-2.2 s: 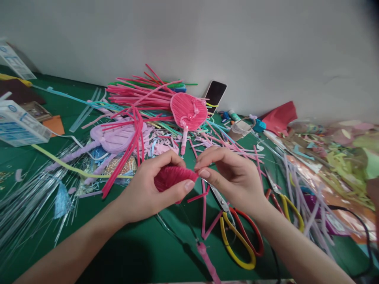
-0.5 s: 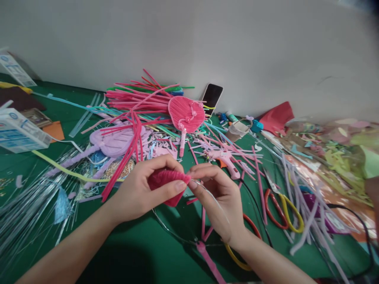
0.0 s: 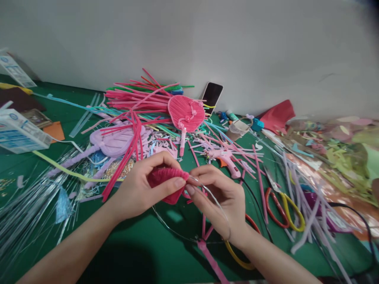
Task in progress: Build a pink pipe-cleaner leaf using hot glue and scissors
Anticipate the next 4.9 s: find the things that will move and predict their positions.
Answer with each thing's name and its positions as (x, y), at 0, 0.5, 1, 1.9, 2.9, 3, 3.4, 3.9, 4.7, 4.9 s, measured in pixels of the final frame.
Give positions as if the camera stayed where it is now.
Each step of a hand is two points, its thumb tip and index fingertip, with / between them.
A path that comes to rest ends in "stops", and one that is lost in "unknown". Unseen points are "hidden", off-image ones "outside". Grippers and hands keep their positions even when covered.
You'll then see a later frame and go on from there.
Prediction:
pink pipe-cleaner leaf on wire frame: (168, 177) (172, 169) (185, 156) (191, 158) (190, 158) (190, 158) (190, 157) (184, 159) (178, 162) (178, 162)
left hand: (183, 179)/(180, 178) (180, 165)/(179, 160) (175, 158)/(173, 150) (175, 155)/(169, 155) (177, 157)/(174, 161) (178, 157)/(174, 161) (178, 158)/(178, 160) (180, 162)/(178, 161) (183, 168)/(177, 147) (183, 169)/(177, 147)
right hand: (188, 191)/(189, 189) (186, 186)/(177, 170) (192, 180)/(176, 161) (193, 163)/(197, 157) (190, 166)/(198, 159) (190, 166)/(198, 159) (191, 166)/(197, 159) (185, 166)/(190, 160) (191, 172)/(190, 175) (191, 174)/(188, 174)

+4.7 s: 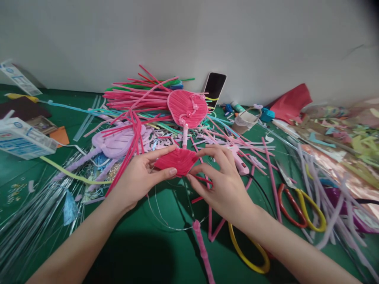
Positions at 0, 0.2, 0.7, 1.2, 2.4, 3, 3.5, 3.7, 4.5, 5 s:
pink pipe-cleaner leaf on wire frame: (178, 162) (178, 162) (177, 161) (177, 163) (174, 163) (171, 170) (166, 155) (176, 165) (179, 172) (180, 172)
left hand: (183, 169)/(177, 145) (183, 169)/(177, 145) (183, 168)/(176, 146) (185, 169)/(178, 148) (185, 175)/(181, 152) (177, 173)/(181, 157) (164, 149)/(169, 144) (172, 160)/(179, 151) (179, 167)/(185, 158) (182, 168)/(187, 159)
right hand: (192, 172)/(191, 175) (192, 173)/(190, 174) (186, 174)/(184, 175) (192, 178)/(187, 176) (198, 165)/(185, 172) (181, 199)/(175, 182) (202, 194)/(190, 190) (197, 193)/(186, 186) (187, 183)/(185, 187) (189, 181)/(185, 187)

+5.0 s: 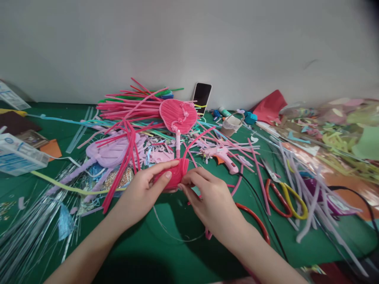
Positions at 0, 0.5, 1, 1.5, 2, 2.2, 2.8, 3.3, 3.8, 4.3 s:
pink pipe-cleaner leaf on wire frame: (175, 175) (174, 176) (175, 175) (177, 178) (181, 182) (183, 183) (183, 186) (179, 183) (180, 184) (183, 185)
left hand: (176, 171)/(181, 162) (185, 184)/(182, 167) (186, 183)/(181, 158) (186, 187)/(181, 164) (190, 196)/(189, 168) (193, 197)/(188, 173) (193, 201)/(189, 175) (192, 195)/(189, 172) (192, 197)/(189, 172) (195, 199)/(189, 177)
right hand: (184, 183)/(180, 189) (196, 181)/(188, 174) (192, 175)/(190, 175) (197, 169)/(196, 168) (202, 168)/(201, 168) (203, 168)/(201, 170) (211, 165)/(205, 173) (200, 184)/(193, 189) (206, 177)/(198, 187) (212, 171)/(206, 175)

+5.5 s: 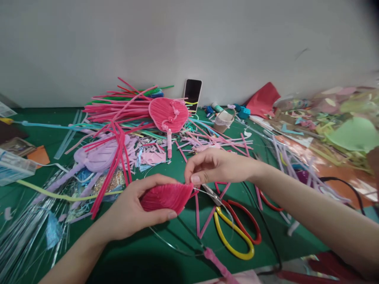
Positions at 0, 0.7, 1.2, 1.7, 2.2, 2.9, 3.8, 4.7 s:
pink pipe-cleaner leaf on wire frame: (169, 198) (167, 194) (165, 192) (166, 194) (167, 166) (150, 163) (162, 165) (157, 175)
left hand: (176, 213)/(179, 189) (182, 208)/(177, 192) (180, 203)/(173, 194) (181, 206)/(174, 200) (139, 164)/(141, 151) (140, 171)/(143, 178) (158, 173)/(155, 151) (170, 190)/(163, 167)
right hand: (189, 184)/(188, 186) (192, 178)/(187, 178) (184, 188)/(183, 180) (183, 189)/(179, 191) (193, 159)/(192, 166) (151, 211)/(149, 187) (184, 173)/(181, 175) (187, 182)/(182, 183)

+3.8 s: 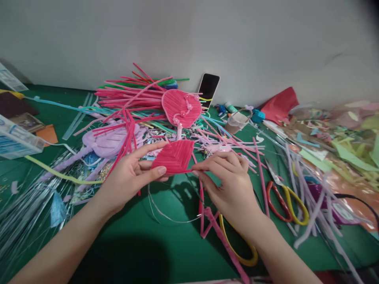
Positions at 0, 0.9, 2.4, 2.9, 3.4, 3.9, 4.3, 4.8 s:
pink pipe-cleaner leaf on wire frame: (174, 158) (168, 168) (165, 166) (170, 170) (169, 172) (170, 173) (172, 174) (173, 176)
left hand: (171, 166)/(167, 143) (181, 185)/(174, 161) (178, 178)/(167, 156) (174, 168)/(167, 155) (179, 183)/(166, 155) (182, 187)/(168, 157) (183, 188)/(170, 160) (184, 193)/(176, 165)
right hand: (196, 170)/(192, 171) (200, 179)/(196, 179) (191, 175)/(188, 179) (182, 192)/(177, 192) (180, 192)/(181, 193) (195, 189)/(188, 187) (198, 170)/(194, 164) (199, 171)/(194, 171)

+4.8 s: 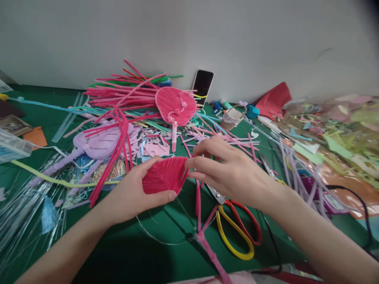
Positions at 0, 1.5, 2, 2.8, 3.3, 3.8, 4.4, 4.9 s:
pink pipe-cleaner leaf on wire frame: (167, 176) (175, 192) (180, 195) (179, 196) (179, 197) (179, 196) (178, 194) (171, 184)
left hand: (179, 192)/(171, 164) (191, 214)/(192, 182) (186, 215)/(188, 187) (185, 217)/(183, 194) (185, 217)/(181, 197) (184, 218)/(182, 197) (184, 215)/(183, 190) (179, 204)/(177, 160)
right hand: (193, 170)/(188, 169) (200, 183)/(201, 181) (195, 180)/(194, 179) (192, 191)/(191, 177) (189, 187)/(191, 188) (190, 192)/(190, 190) (192, 182)/(191, 191) (190, 167)/(186, 178)

